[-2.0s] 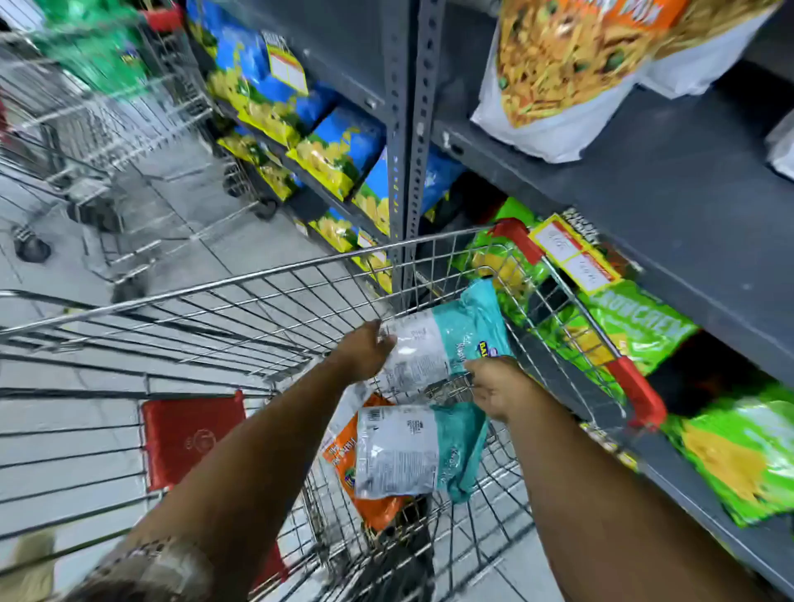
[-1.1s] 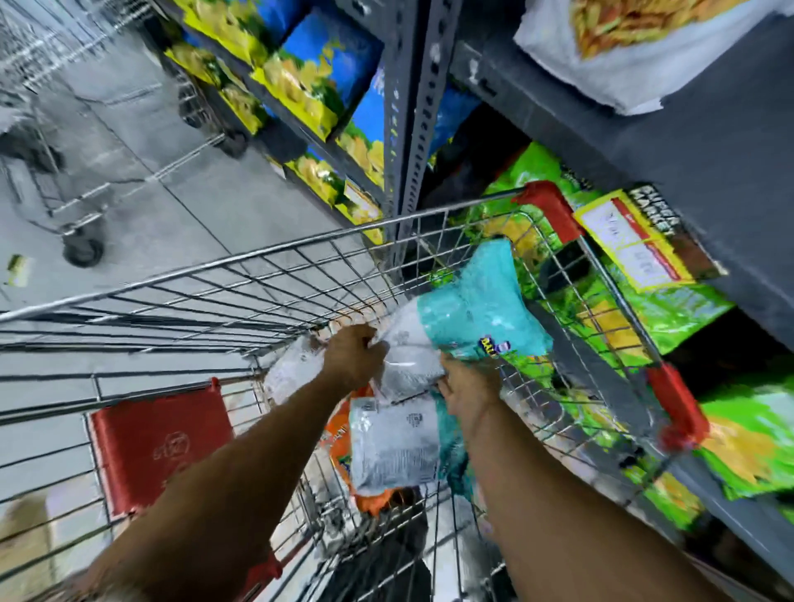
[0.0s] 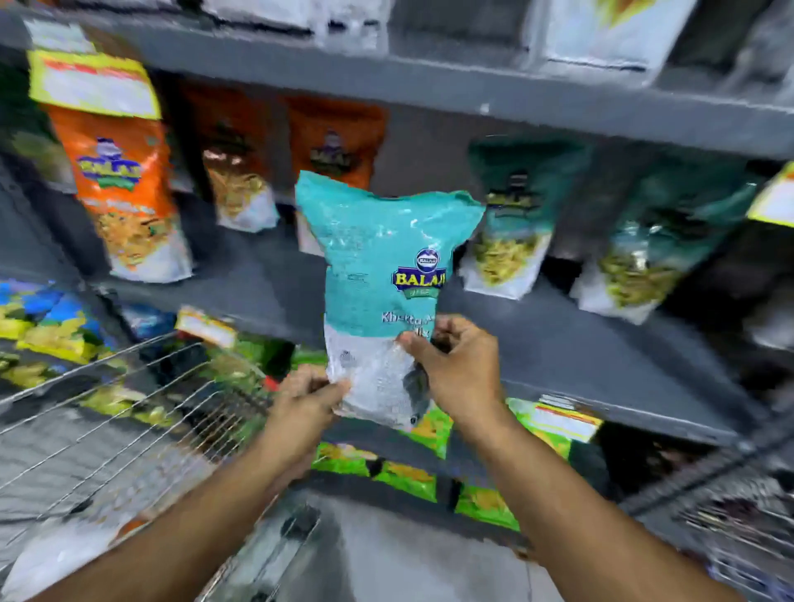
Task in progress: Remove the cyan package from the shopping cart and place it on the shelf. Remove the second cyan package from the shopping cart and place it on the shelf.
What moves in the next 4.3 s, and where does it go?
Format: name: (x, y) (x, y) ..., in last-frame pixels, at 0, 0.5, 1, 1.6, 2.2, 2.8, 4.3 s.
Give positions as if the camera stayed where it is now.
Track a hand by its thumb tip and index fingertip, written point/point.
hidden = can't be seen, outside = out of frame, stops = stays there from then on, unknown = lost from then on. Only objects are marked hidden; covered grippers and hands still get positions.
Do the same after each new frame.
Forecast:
cyan Balaji snack package: (382, 298) (548, 271) (638, 286) (682, 313) (700, 327) (694, 318) hidden
left hand: (356, 380)/(344, 385) (500, 339)/(497, 337) (592, 346)/(586, 341) (642, 349)/(636, 311) (651, 390)/(657, 352) (650, 384)/(621, 320) (69, 488)/(55, 504)
right hand: (404, 338)/(413, 333) (572, 311)/(584, 301) (665, 318)/(681, 311) (709, 365)/(752, 360) (706, 339)/(677, 346) (725, 341)/(702, 342) (177, 447)/(176, 446)

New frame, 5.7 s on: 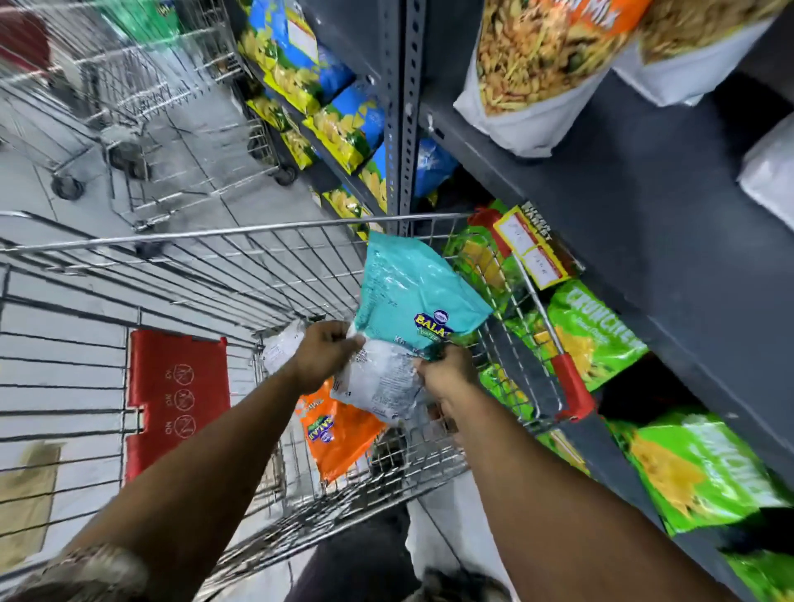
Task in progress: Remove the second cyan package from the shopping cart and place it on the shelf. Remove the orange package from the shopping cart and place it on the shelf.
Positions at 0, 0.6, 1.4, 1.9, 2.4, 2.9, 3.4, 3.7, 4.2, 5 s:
cyan Balaji snack package: (404, 326) outside outside outside outside outside stops
orange Balaji snack package: (325, 412) (325, 412) (325, 412) (325, 412) (325, 412) (325, 412) (325, 412) (325, 412) (326, 388) (430, 334)
left hand: (364, 340)/(355, 354) outside outside outside outside outside (300, 345)/(286, 343) (281, 376)/(280, 386) (294, 405)/(292, 412) (371, 295)/(365, 296)
right hand: (411, 359)/(419, 355) outside outside outside outside outside (420, 362)/(419, 337) (358, 369)/(354, 350) (352, 373)/(355, 378) (515, 337)/(519, 351)

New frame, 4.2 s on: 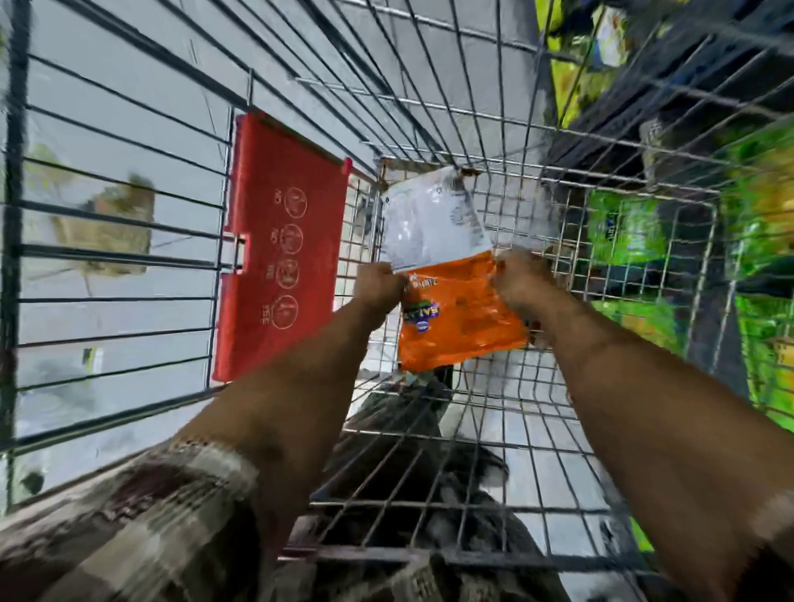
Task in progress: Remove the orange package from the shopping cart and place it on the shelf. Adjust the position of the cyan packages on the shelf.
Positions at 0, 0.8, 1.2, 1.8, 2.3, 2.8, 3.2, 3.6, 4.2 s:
left hand: (408, 283)/(404, 293) outside/(754, 274) unknown
right hand: (491, 275)/(490, 281) outside unknown

